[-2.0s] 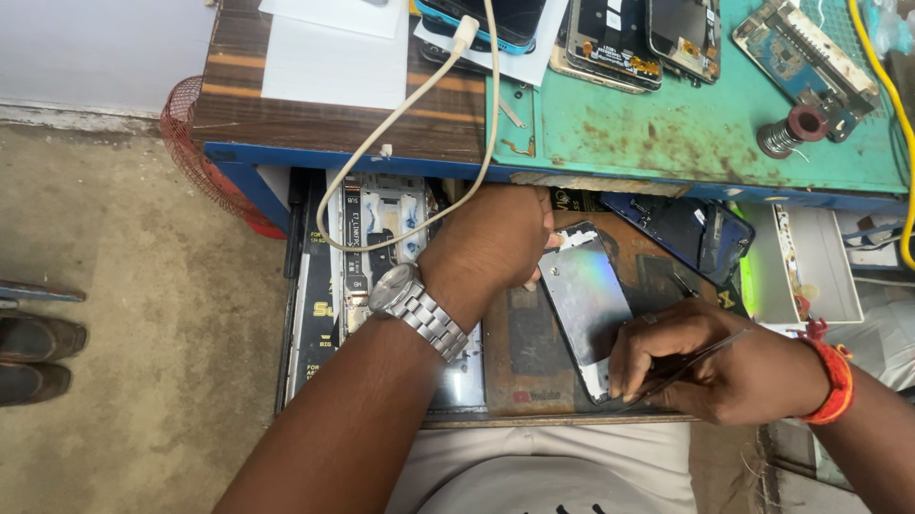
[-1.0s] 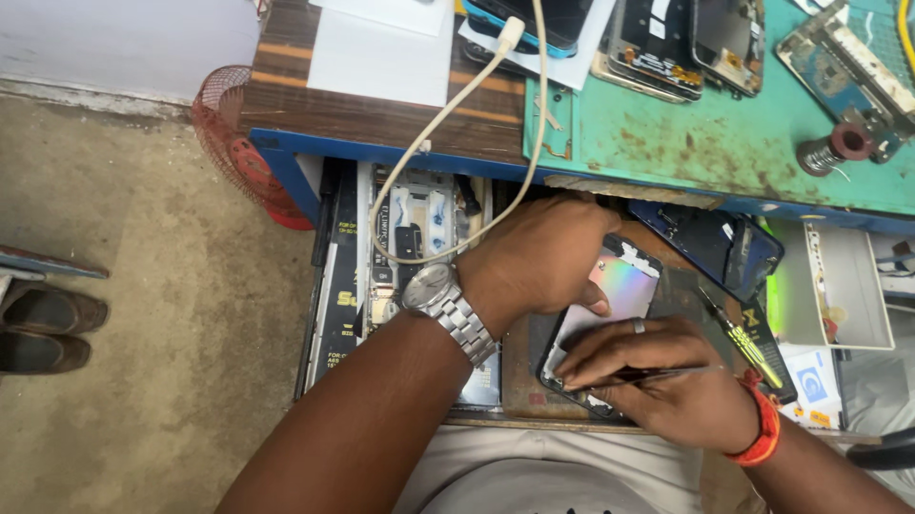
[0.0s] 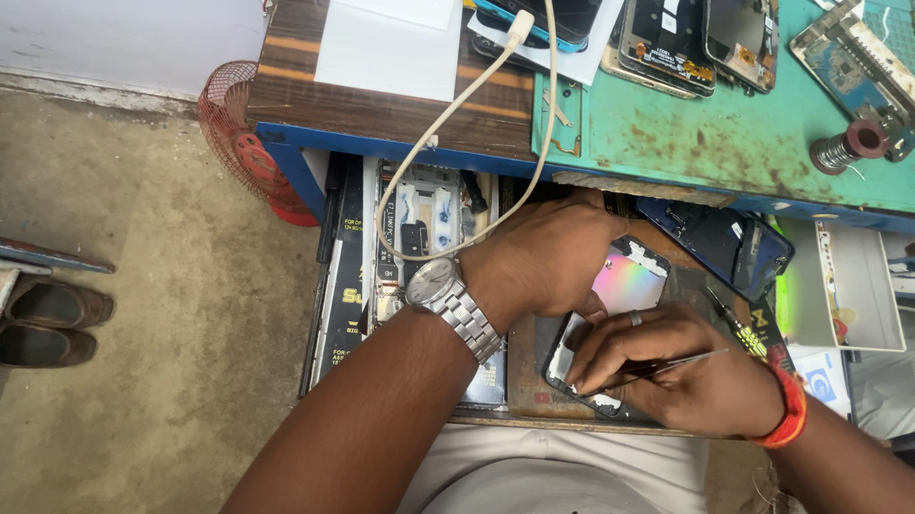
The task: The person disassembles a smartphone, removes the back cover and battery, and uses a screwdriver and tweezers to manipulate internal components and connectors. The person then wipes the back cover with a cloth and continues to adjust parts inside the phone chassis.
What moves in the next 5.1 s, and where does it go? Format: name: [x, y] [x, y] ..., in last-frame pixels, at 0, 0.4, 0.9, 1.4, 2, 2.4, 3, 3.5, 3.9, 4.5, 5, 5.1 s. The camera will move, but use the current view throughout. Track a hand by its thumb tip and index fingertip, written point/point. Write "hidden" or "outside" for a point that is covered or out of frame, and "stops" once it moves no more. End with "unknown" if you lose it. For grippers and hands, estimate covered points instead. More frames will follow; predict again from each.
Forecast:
thin metal tweezers: [656, 370] [672, 367] [678, 372] [681, 372] [677, 380] [685, 376] [674, 380] [710, 381] [678, 370] [640, 357] [643, 359] [647, 361]
left hand: [589, 325]/[648, 236] [595, 325]/[628, 233] [597, 326]/[627, 229] [595, 328]/[629, 230] [592, 324]/[629, 230] [592, 325]/[633, 235] [593, 325]/[632, 233] [612, 312]/[645, 242] [612, 304]/[640, 255] [586, 300]/[580, 262] stops
right hand: [619, 383]/[592, 391] [619, 383]/[606, 395] [618, 398]/[616, 400] [625, 400]/[626, 403] [627, 408]/[633, 409] [629, 402]/[630, 404] [627, 402]/[620, 406] [658, 411]/[638, 399] [600, 370]/[587, 358] [577, 358]/[571, 349] [576, 359]/[572, 354] [579, 364]/[576, 364]

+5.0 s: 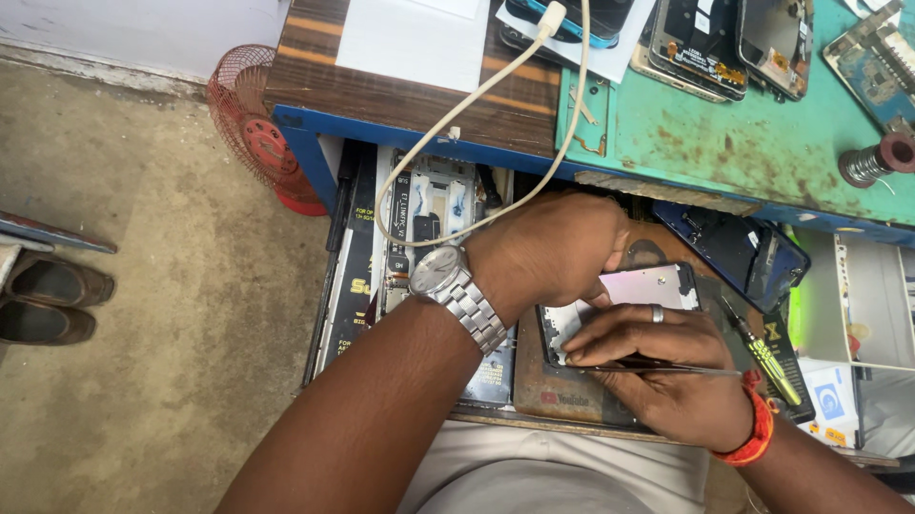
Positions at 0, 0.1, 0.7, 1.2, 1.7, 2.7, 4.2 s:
phone display panel with silvery back: [619, 316] [622, 316] [621, 318] [623, 319] [621, 322] [662, 344] [681, 298]
thin metal tweezers: [661, 370] [664, 372] [661, 365] [664, 365] [670, 356] [749, 381] hidden
left hand: [601, 308]/[592, 270] [603, 309]/[598, 268] [602, 307]/[601, 269] [599, 310]/[599, 272] [600, 307]/[601, 269] [666, 379]/[677, 299] [747, 228]/[764, 265]
right hand: [591, 365]/[587, 360] [594, 371]/[590, 371] [598, 375]/[591, 371] [604, 379]/[595, 375] [614, 373]/[604, 376] [751, 403]/[751, 373] [782, 364]/[798, 366]

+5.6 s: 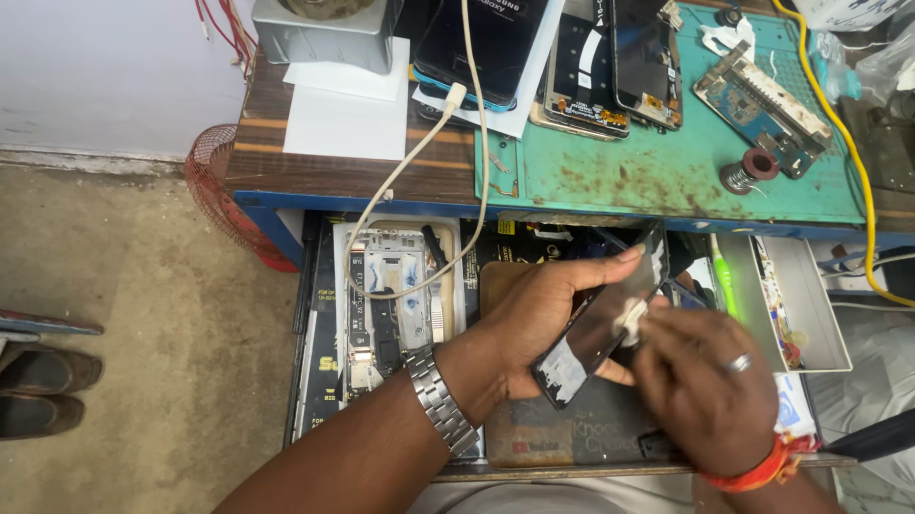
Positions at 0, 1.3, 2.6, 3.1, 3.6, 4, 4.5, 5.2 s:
phone display panel with silvery back: [602, 317] [606, 325] [606, 333] [609, 345] [604, 355] [597, 372] [586, 333] [575, 339]
small white cloth wad: [631, 318] [593, 372] [673, 307] [686, 293] [679, 324] [682, 269] [618, 389] [609, 382]
left hand: [624, 254]/[656, 296] [633, 276]/[663, 300] [626, 286]/[667, 308] [624, 289]/[677, 308] [626, 299]/[677, 329] [632, 341]/[650, 332] [602, 281]/[565, 233] [558, 296]/[548, 240]
right hand: [643, 345]/[642, 326] [605, 399]/[600, 377] [681, 316]/[685, 302] [700, 300]/[702, 286] [689, 326]/[689, 312] [705, 266]/[709, 252] [575, 422]/[618, 371] [570, 446]/[599, 352]

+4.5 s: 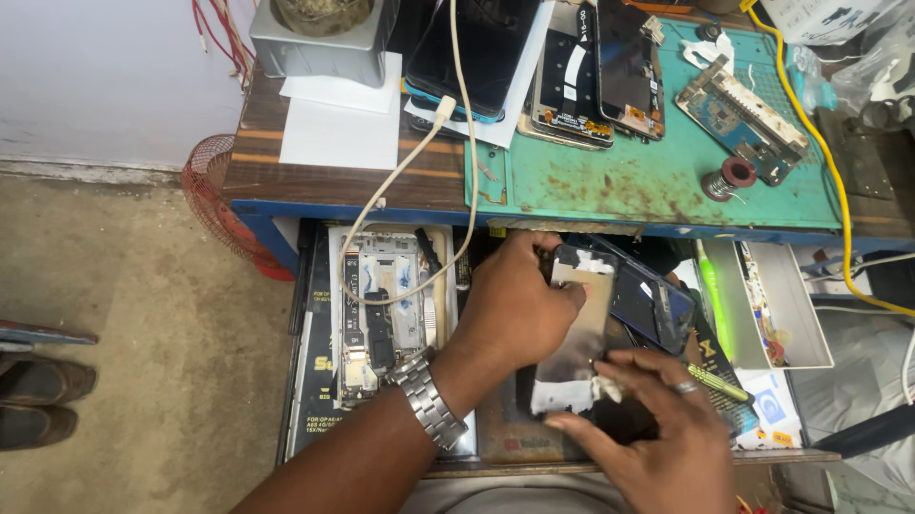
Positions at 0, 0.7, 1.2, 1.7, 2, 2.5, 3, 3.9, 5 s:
phone display panel with silvery back: [575, 331] [564, 337] stops
small white cloth wad: [606, 385] [597, 378] [632, 347] [581, 375] [540, 379] [577, 385] [567, 386] [495, 367] [601, 382]
left hand: [590, 280]/[554, 235] [547, 295]/[539, 242] [527, 332]/[491, 300] [521, 336]/[502, 289] [521, 334]/[502, 289] [525, 327]/[511, 281] [523, 326]/[513, 282] [520, 325]/[523, 277] [525, 341]/[515, 287]
right hand: [565, 418]/[606, 369] [560, 441]/[588, 349] [630, 408]/[621, 340] [596, 399]/[586, 371] [556, 386]/[551, 370] [592, 398]/[597, 374] [581, 393]/[596, 380] [513, 376]/[546, 376] [613, 407]/[618, 380]

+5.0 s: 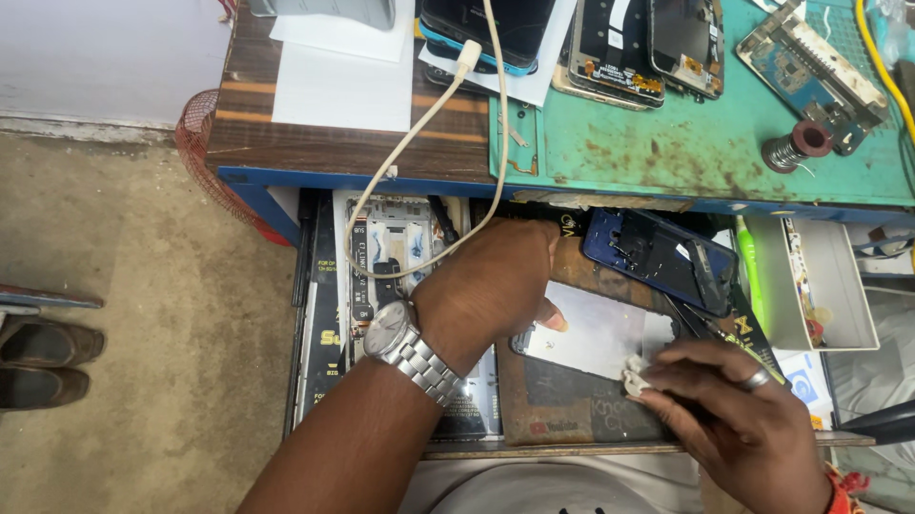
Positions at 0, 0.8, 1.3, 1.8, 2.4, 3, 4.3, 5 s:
small white cloth wad: [635, 376] [598, 383] [558, 374] [529, 366] [619, 370] [595, 368] [678, 375] [672, 370]
left hand: [553, 331]/[542, 270] [554, 327]/[544, 261] [557, 326]/[546, 261] [553, 321]/[549, 262] [551, 326]/[546, 272] [558, 327]/[548, 271] [613, 402]/[654, 296] [607, 392]/[650, 301]
right hand: [647, 403]/[655, 375] [619, 398]/[607, 374] [577, 391]/[568, 369] [551, 382]/[540, 360] [636, 400]/[631, 381] [613, 399]/[603, 375] [690, 398]/[690, 374] [698, 400]/[683, 374]

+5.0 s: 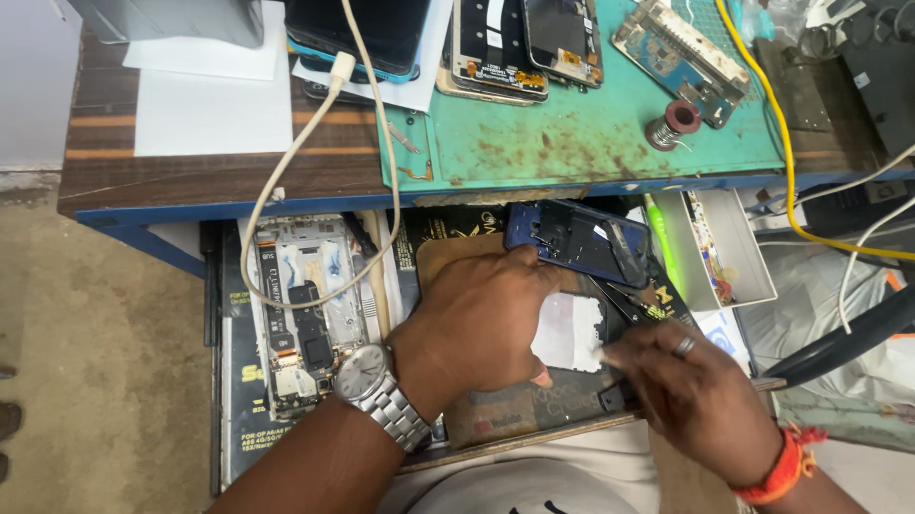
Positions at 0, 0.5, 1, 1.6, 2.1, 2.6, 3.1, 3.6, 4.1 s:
small white cloth wad: [599, 353] [606, 355] [603, 373] [602, 347] [601, 363] [600, 363] [597, 371] stops

